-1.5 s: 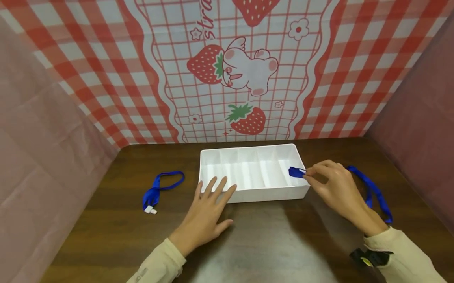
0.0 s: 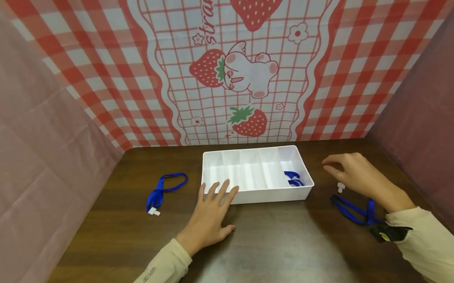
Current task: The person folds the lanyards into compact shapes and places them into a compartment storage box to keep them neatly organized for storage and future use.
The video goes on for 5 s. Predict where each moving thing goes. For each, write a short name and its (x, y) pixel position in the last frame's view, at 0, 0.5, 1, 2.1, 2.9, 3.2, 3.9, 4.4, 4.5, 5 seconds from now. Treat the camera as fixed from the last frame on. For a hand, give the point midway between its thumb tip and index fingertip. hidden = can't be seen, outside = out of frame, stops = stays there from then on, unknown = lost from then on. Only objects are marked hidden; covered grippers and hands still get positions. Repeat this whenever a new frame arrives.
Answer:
blue lanyard with white clip: (355, 210) (353, 208) (356, 212) (285, 250) (259, 211) (256, 210) (251, 216) (249, 208) (249, 208) (246, 211)
right hand: (325, 167) (342, 183) (339, 189) (278, 217) (263, 213) (264, 214) (270, 222) (276, 217) (276, 216) (282, 215)

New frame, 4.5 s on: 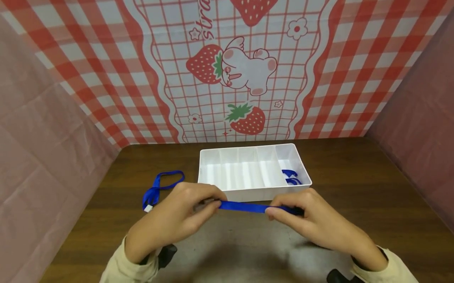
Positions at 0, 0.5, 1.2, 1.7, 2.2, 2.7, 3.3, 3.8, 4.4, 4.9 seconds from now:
blue lanyard with white clip: (245, 208) (243, 210) (241, 221) (242, 221) (242, 217) (244, 217) (249, 221) (245, 228) (242, 228) (238, 233)
left hand: (229, 203) (215, 209) (191, 222) (183, 219) (175, 215) (176, 217) (178, 221) (168, 235) (164, 237) (159, 232)
right hand: (273, 216) (279, 214) (296, 225) (312, 226) (323, 222) (328, 219) (336, 217) (333, 218) (327, 222) (325, 227)

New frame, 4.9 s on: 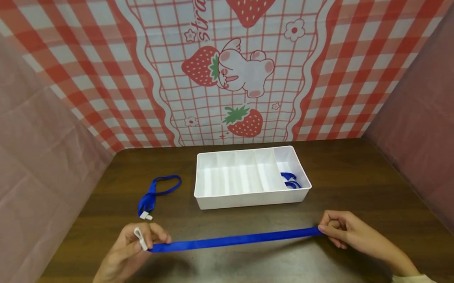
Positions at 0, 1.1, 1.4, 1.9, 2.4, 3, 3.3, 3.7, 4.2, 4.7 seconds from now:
blue lanyard with white clip: (237, 240) (247, 234) (246, 236) (246, 242) (245, 246) (247, 249) (250, 247) (252, 242) (253, 255) (248, 247)
left hand: (154, 241) (174, 231) (179, 230) (183, 229) (195, 231) (218, 233) (235, 230) (256, 221) (267, 230) (267, 223)
right hand: (326, 231) (324, 221) (321, 220) (318, 224) (313, 227) (301, 229) (290, 228) (276, 223) (274, 226) (274, 220)

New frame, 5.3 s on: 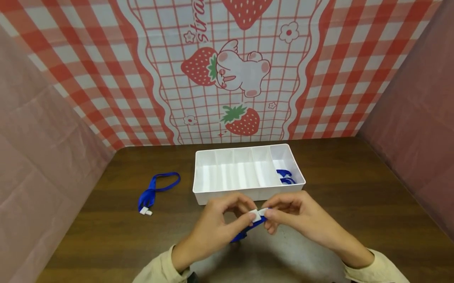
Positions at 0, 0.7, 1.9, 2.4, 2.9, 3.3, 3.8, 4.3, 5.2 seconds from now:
blue lanyard with white clip: (245, 231) (246, 229) (259, 236) (253, 232) (251, 234) (248, 220) (256, 211) (258, 203) (250, 219)
left hand: (260, 211) (267, 218) (266, 213) (261, 207) (263, 207) (266, 210) (264, 212) (253, 207) (232, 226)
right hand: (268, 213) (267, 209) (271, 203) (271, 205) (269, 201) (268, 205) (280, 195) (289, 188) (295, 205)

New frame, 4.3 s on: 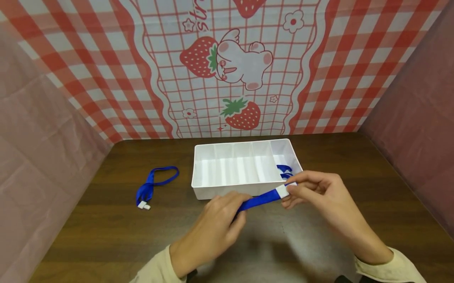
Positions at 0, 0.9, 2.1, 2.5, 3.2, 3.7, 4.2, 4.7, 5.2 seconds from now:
blue lanyard with white clip: (259, 200) (250, 216) (252, 224) (258, 221) (261, 227) (257, 237) (246, 253) (241, 252) (240, 248)
left hand: (253, 204) (232, 223) (219, 236) (224, 236) (238, 251) (247, 241) (245, 250) (241, 249) (242, 246)
right hand: (290, 185) (296, 202) (299, 204) (304, 201) (299, 214) (286, 219) (265, 225) (256, 223) (248, 217)

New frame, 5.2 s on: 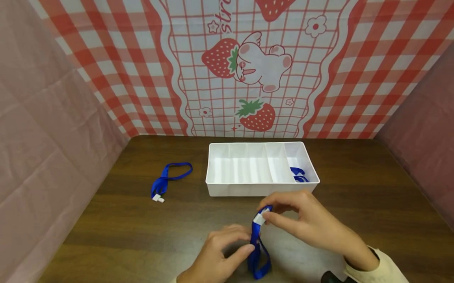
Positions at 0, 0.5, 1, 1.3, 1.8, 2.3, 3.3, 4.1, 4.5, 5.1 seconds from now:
blue lanyard with white clip: (257, 244) (250, 243) (239, 240) (240, 234) (246, 224) (254, 215) (263, 208) (260, 206) (267, 205) (267, 208)
left hand: (258, 243) (250, 234) (255, 235) (253, 232) (247, 235) (244, 228) (243, 224) (234, 225) (237, 230) (244, 245)
right hand: (266, 214) (261, 216) (252, 217) (257, 212) (272, 198) (288, 187) (302, 176) (304, 179) (307, 174) (302, 174)

